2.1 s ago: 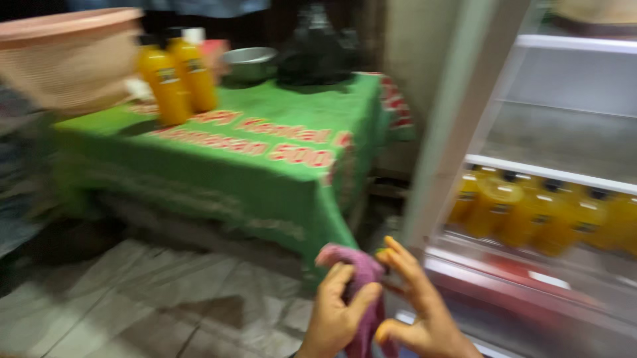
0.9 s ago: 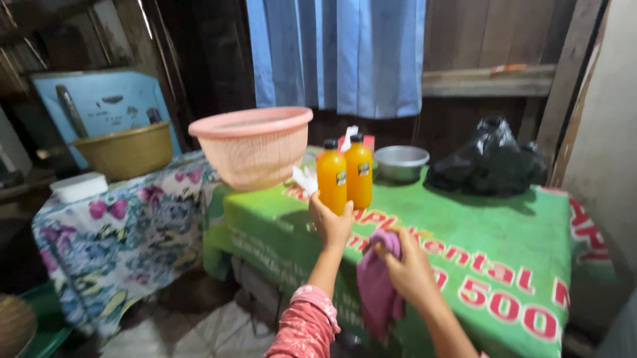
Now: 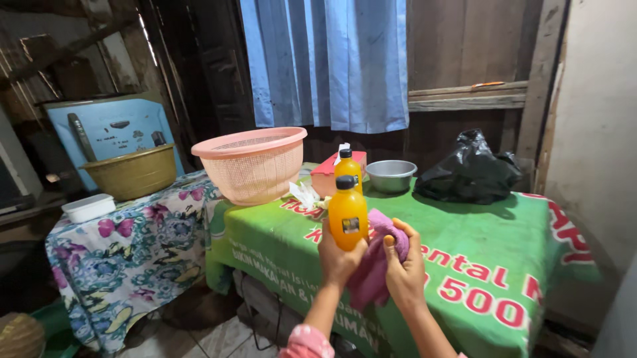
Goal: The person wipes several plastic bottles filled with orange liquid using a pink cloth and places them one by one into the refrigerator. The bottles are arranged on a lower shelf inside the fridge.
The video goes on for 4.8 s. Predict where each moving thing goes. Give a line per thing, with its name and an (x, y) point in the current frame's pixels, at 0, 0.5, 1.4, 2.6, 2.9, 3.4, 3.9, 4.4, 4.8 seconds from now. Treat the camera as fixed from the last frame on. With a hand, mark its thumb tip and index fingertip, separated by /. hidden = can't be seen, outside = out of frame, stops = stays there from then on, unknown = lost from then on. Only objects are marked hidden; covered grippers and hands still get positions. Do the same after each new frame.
pink and purple cloth: (376, 257) outside outside outside outside outside outside outside outside
orange juice bottle with black cap: (347, 215) outside outside outside outside outside outside outside outside
left hand: (365, 236)/(346, 216) outside outside outside outside outside outside outside outside
right hand: (388, 238)/(394, 223) outside/(510, 357) outside outside outside outside outside outside outside

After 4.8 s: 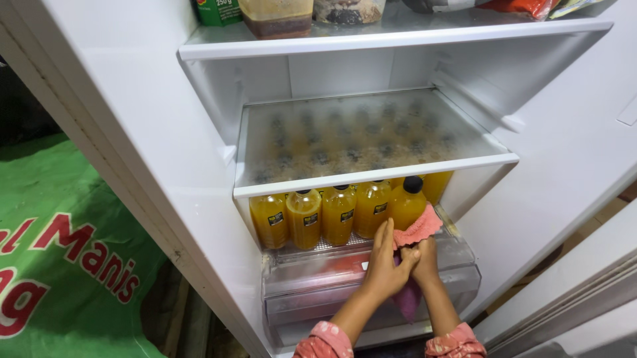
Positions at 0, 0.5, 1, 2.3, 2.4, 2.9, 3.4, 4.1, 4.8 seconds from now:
pink and purple cloth: (416, 237) (398, 254) (298, 288) outside outside outside outside outside outside
left hand: (416, 254)/(387, 219) (394, 280)/(373, 247) (210, 346)/(191, 320) outside outside outside outside outside outside
right hand: (400, 239)/(406, 219) (405, 241)/(411, 240) (278, 288)/(276, 262) outside outside outside outside outside outside

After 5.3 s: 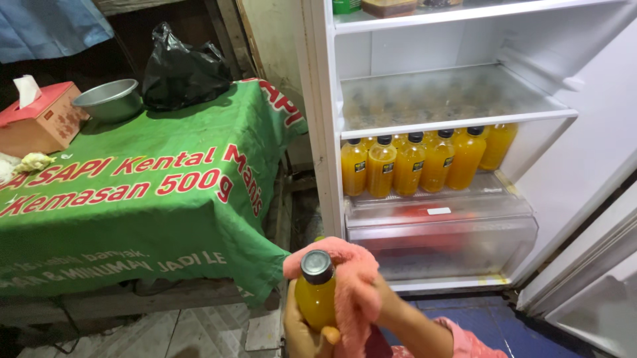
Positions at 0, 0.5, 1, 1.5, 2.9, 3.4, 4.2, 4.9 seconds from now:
pink and purple cloth: (350, 283) (357, 331) (370, 329) (367, 318) (462, 267) (500, 221) (486, 192) (488, 208)
orange juice bottle with black cap: (318, 293) (317, 291) (330, 295) (323, 300) (457, 223) (511, 189) (500, 157) (508, 161)
left hand: (353, 303)/(330, 260) (355, 321)/(320, 274) (361, 310)/(320, 272) (345, 320)/(328, 284) (451, 248)/(445, 222) (448, 208)/(435, 196) (437, 207)/(423, 199) (437, 206)/(425, 200)
right hand: (331, 281)/(302, 269) (327, 303)/(322, 292) (340, 304)/(335, 296) (336, 302)/(335, 282) (447, 274)/(451, 219) (488, 214)/(505, 202) (483, 183)/(491, 176) (491, 197)/(497, 190)

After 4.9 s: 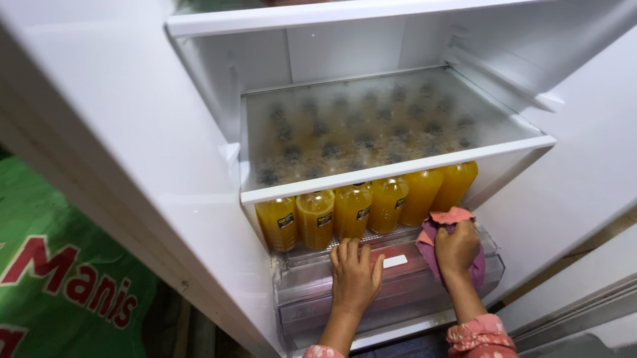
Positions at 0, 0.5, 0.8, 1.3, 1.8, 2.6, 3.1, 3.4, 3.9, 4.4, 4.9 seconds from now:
pink and purple cloth: (443, 239) (387, 267) (405, 281) (411, 268) (480, 250) (524, 164) (614, 129) (437, 157) (389, 267) (468, 315) (458, 230)
glass fridge shelf with white trim: (373, 129) (373, 129) (373, 129) (373, 129) (373, 129) (373, 129) (373, 129) (373, 129) (373, 129) (388, 134) (386, 117)
left hand: (383, 256)/(368, 246) (373, 258)/(356, 244) (383, 264)/(381, 249) (380, 260)/(367, 241) (383, 266)/(371, 253) (385, 267)/(380, 260) (383, 264)/(377, 261) (382, 265)/(375, 260) (367, 252)/(361, 222) (362, 174)/(367, 154) (354, 158)/(359, 144)
right hand: (446, 226)/(452, 217) (361, 280)/(379, 254) (366, 285)/(382, 261) (361, 267)/(363, 244) (451, 243)/(460, 232) (569, 148)/(569, 158) (569, 142)/(563, 145) (402, 168)/(413, 145) (372, 271)/(362, 289) (423, 301)/(409, 307) (522, 221)/(509, 225)

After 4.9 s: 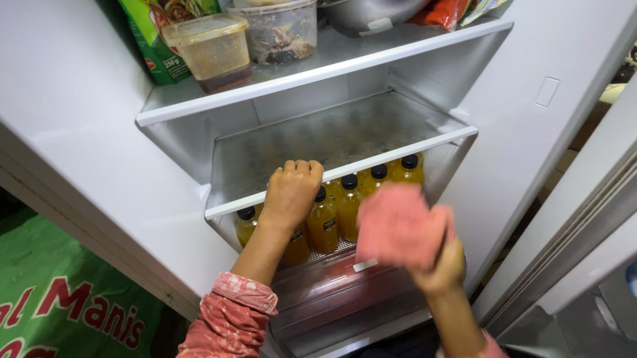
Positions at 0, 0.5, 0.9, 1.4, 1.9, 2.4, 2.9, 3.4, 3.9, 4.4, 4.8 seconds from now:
pink and purple cloth: (400, 229) (401, 133) (388, 139) (391, 114) (359, 117) (298, 138) (251, 163) (253, 205) (334, 195) (440, 159) (460, 162)
left hand: (308, 180)/(310, 169) (309, 179)/(312, 173) (314, 182)/(312, 173) (343, 188)/(310, 179) (342, 185)/(310, 179) (343, 187)/(312, 182) (345, 190)/(317, 183) (344, 186)/(315, 180) (338, 187)/(314, 177) (344, 187)/(314, 177) (343, 197)/(314, 192)
right hand: (447, 213)/(437, 218) (423, 121)/(414, 120) (387, 131)/(388, 135) (370, 124)/(377, 126) (346, 121)/(349, 114) (297, 154)/(297, 149) (276, 168)/(268, 167) (298, 179)/(282, 179) (354, 171)/(338, 169) (469, 151)/(453, 141) (446, 157)/(442, 150)

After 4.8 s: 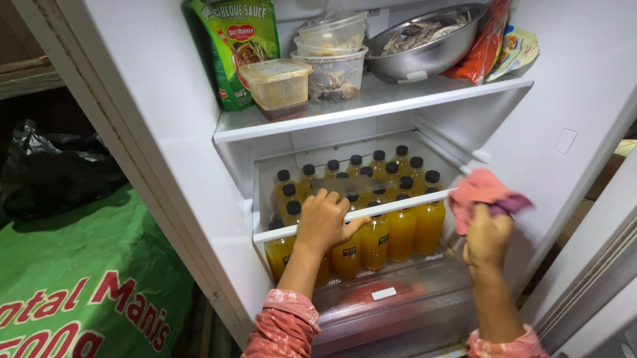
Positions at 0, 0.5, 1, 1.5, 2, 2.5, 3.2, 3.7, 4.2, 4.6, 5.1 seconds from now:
pink and purple cloth: (484, 197) (377, 187) (271, 248) (307, 315) (401, 284) (397, 318) (454, 351) outside outside outside outside
left hand: (368, 221)/(342, 213) (316, 263)/(304, 250) (216, 320)/(200, 279) (302, 314)/(268, 297) (327, 317)/(315, 303) (331, 310)/(315, 304) (330, 307)/(315, 301) (328, 306)/(314, 299) (327, 306)/(313, 299) (326, 304)/(312, 299) (331, 307)/(315, 298)
right hand: (470, 191)/(467, 184) (343, 204)/(363, 212) (250, 292)/(245, 297) (297, 332)/(294, 312) (408, 292)/(400, 283) (391, 333)/(408, 311) outside/(417, 354) outside/(459, 352) outside/(463, 354) outside/(455, 355) outside/(444, 346)

